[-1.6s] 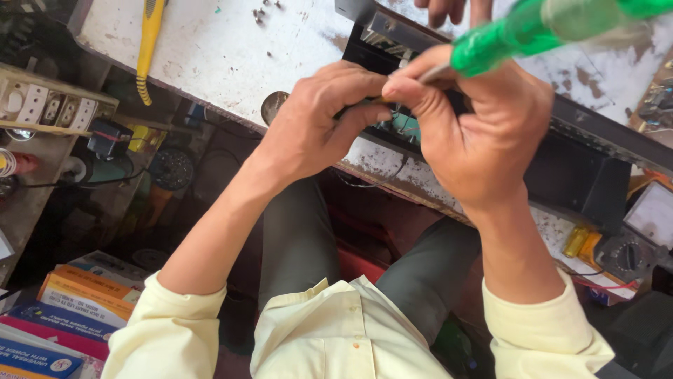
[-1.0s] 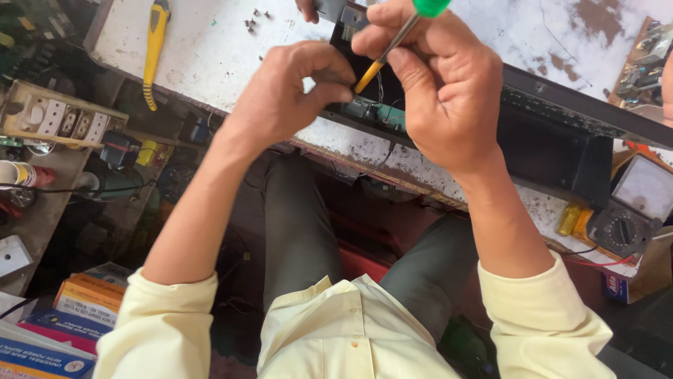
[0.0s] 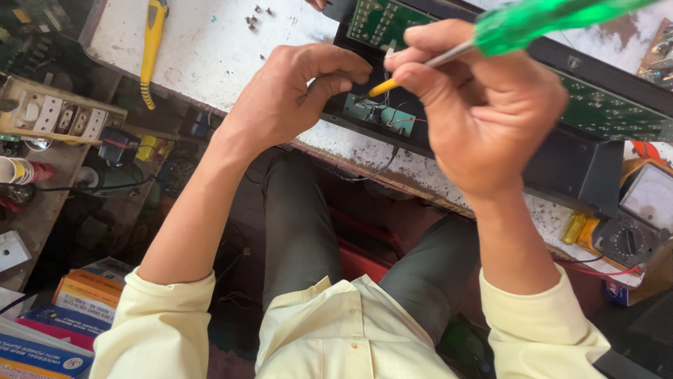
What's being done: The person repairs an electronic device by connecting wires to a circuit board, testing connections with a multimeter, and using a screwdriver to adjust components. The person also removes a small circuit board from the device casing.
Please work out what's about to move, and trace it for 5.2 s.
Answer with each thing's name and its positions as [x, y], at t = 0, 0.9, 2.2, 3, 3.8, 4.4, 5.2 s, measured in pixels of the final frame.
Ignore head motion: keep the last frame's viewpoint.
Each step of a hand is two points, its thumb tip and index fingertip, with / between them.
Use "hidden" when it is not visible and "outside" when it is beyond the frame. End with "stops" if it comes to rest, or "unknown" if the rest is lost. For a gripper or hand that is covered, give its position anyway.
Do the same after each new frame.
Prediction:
long green-handled screwdriver: [447, 56] [607, 141] [383, 169] [570, 250] [428, 228] [364, 218] [339, 207]
black metal casing tray: [526, 158] [526, 158] [526, 158] [526, 158] [526, 158] [526, 158] [443, 115]
left hand: [348, 82]/[368, 65] [329, 100]/[344, 110] [312, 97]/[330, 88] [262, 41]/[259, 32] [363, 162]/[370, 170] [311, 99]/[309, 82] [308, 94]/[304, 74]
right hand: [403, 62]/[422, 42] [576, 126]/[602, 127] [525, 151]/[538, 156] [572, 240]/[573, 232] [377, 272]/[368, 241] [363, 280]/[369, 236] [338, 252]/[340, 212]

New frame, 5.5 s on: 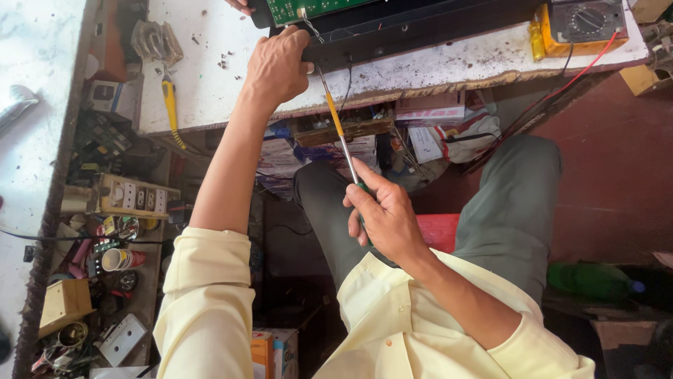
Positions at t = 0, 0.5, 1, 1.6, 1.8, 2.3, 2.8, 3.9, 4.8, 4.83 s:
long green-handled screwdriver: [345, 151] [345, 156] [340, 168] [337, 167] [327, 173] [333, 185] [348, 181] [361, 177] [347, 182] [349, 182]
black metal casing tray: [405, 21] [404, 27] [387, 40] [377, 39] [371, 37] [398, 41] [430, 21] [442, 19] [424, 24] [422, 23]
left hand: [308, 68]/[302, 51] [309, 75]/[301, 59] [299, 92]/[295, 77] [292, 94]/[286, 83] [288, 96]/[282, 81] [310, 95]/[306, 85] [344, 85]/[332, 63] [345, 79]/[334, 61] [332, 89]/[324, 71] [333, 89]/[323, 71]
right hand: [349, 191]/[349, 161] [347, 194]/[346, 164] [356, 184]/[336, 170] [344, 208]/[346, 173] [337, 186]/[323, 182] [333, 171]/[323, 172] [348, 157]/[342, 157] [357, 118]/[347, 122] [337, 112]/[333, 112] [341, 110]/[335, 112]

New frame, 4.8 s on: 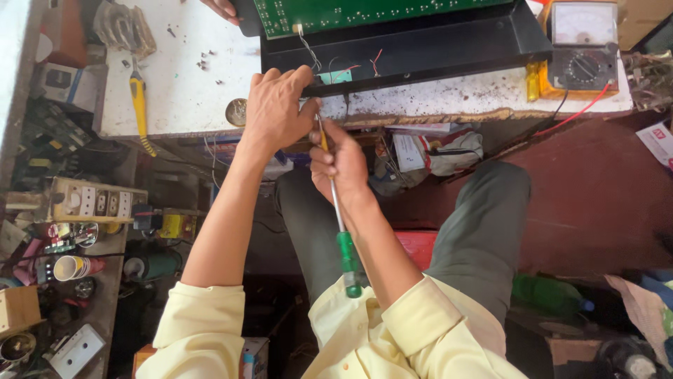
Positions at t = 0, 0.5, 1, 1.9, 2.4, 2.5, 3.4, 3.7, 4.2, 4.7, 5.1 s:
long green-handled screwdriver: [335, 200] [339, 198] [343, 196] [356, 235] hidden hidden hidden hidden hidden hidden hidden
small yellow screwdriver: hidden hidden hidden hidden hidden hidden [672, 104] [405, 51] [375, 39] [361, 41] [361, 49]
black metal casing tray: [403, 56] [398, 57] [415, 51] [406, 65] [385, 70] [381, 62] [463, 44] [448, 54] [460, 45] [471, 47] [479, 49]
left hand: [316, 104]/[306, 87] [312, 105]/[304, 90] [314, 98]/[310, 79] [312, 98]/[301, 83] [297, 105]/[294, 98] [295, 107]/[292, 93] [347, 62]/[352, 39] [345, 63]/[349, 40] [346, 61]/[350, 41] [357, 62]/[359, 40] [364, 61]/[369, 33]
right hand: [326, 127]/[320, 128] [314, 126]/[314, 124] [334, 113]/[326, 115] [361, 250]/[351, 237] [334, 126]/[342, 103] [361, 142]/[362, 131] outside [438, 46]/[448, 20] [391, 20]/[391, 18] [348, 48]/[364, 26] [372, 30]/[375, 31]

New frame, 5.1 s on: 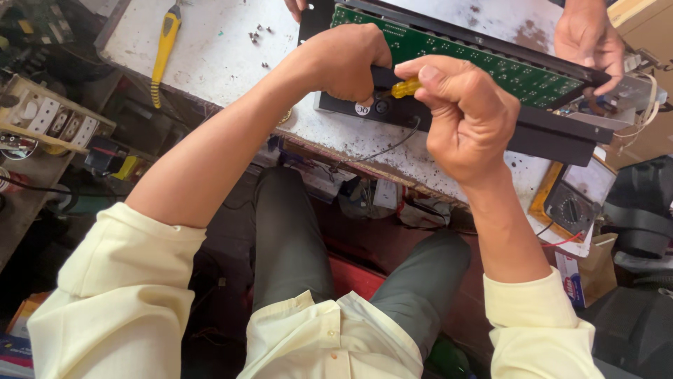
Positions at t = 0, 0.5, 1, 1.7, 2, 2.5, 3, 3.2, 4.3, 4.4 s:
small yellow screwdriver: [406, 87] [410, 89] [401, 95] [408, 97] [402, 91] [397, 93] [394, 92] [404, 87] [395, 96] [394, 98]
right hand: [417, 74]/[425, 76] [419, 78]/[429, 80] [415, 91]/[430, 89] [408, 96]/[426, 84] [417, 83]/[420, 84] [412, 86]/[424, 89] [405, 97]/[421, 101] [413, 82]/[431, 78] [398, 92]/[395, 72] [401, 95]/[394, 75]

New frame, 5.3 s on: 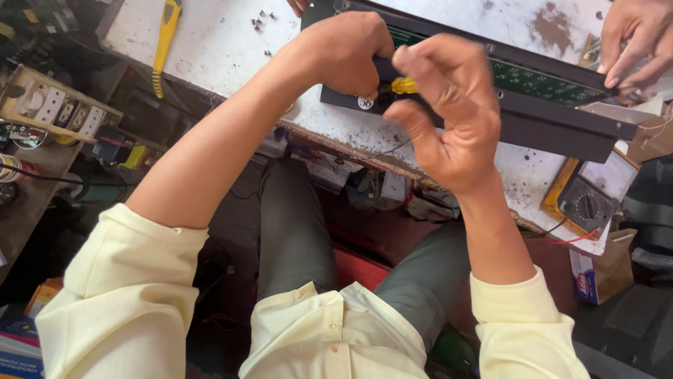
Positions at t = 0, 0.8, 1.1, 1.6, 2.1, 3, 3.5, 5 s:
small yellow screwdriver: [404, 85] [429, 79] [487, 111] [471, 157] [412, 184] [378, 151] [385, 175] [407, 83]
black metal casing tray: [473, 111] [475, 111] [482, 124] [465, 128] stops
small green circuit board: hidden hidden hidden [387, 103] [387, 103] [387, 103] [387, 103] [379, 83]
left hand: [368, 94]/[371, 76] [366, 90]/[371, 74] [364, 96]/[376, 85] [357, 124]/[371, 104] [353, 125]/[362, 111] [352, 128]/[364, 112] [350, 133]/[366, 108] [360, 126]/[354, 107]
right hand: [394, 95]/[395, 69] [451, 74]/[464, 33] [480, 98]/[493, 71] [450, 138]/[460, 139] [393, 157]/[395, 153] [362, 130]/[360, 141] [369, 134]/[374, 135] [385, 98]/[392, 87]

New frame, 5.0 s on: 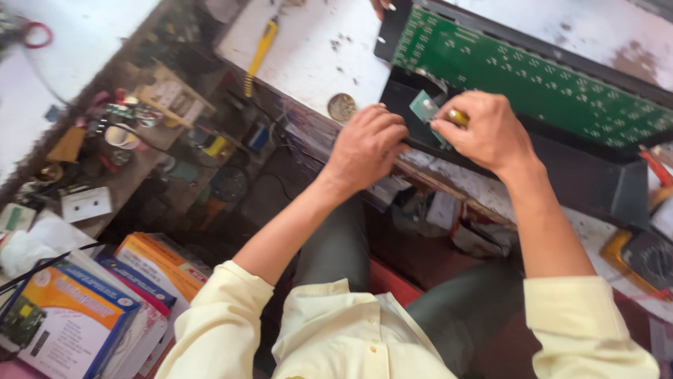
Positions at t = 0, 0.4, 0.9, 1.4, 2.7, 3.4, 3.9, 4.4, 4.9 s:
small yellow screwdriver: [457, 117] [501, 152] [458, 190] [461, 181] [502, 200] [525, 241] [469, 227] [415, 227] [447, 285]
black metal casing tray: [520, 158] [520, 158] [520, 158] [520, 158] [520, 158] [502, 184] [433, 153] [169, 32] hidden
small green circuit board: [431, 114] [435, 154] [453, 146] [461, 142] [404, 51] [419, 56] [370, 79] stops
thin black cable with plug: hidden hidden hidden hidden [473, 177] hidden hidden [319, 229] [408, 262]
left hand: [409, 151]/[406, 134] [424, 157]/[435, 136] [443, 152]/[461, 134] [452, 147]/[464, 134] [384, 33]/[395, 43] [403, 49]/[412, 47] [222, 176]/[262, 147] [163, 47]/[147, 37] unknown
right hand: [434, 128]/[443, 119] [469, 147]/[477, 152] [434, 171]/[436, 184] [440, 173]/[436, 180] [464, 186]/[476, 172] [529, 235]/[520, 214] [467, 209]/[448, 190] [386, 199]/[383, 186] [425, 275]/[421, 265]

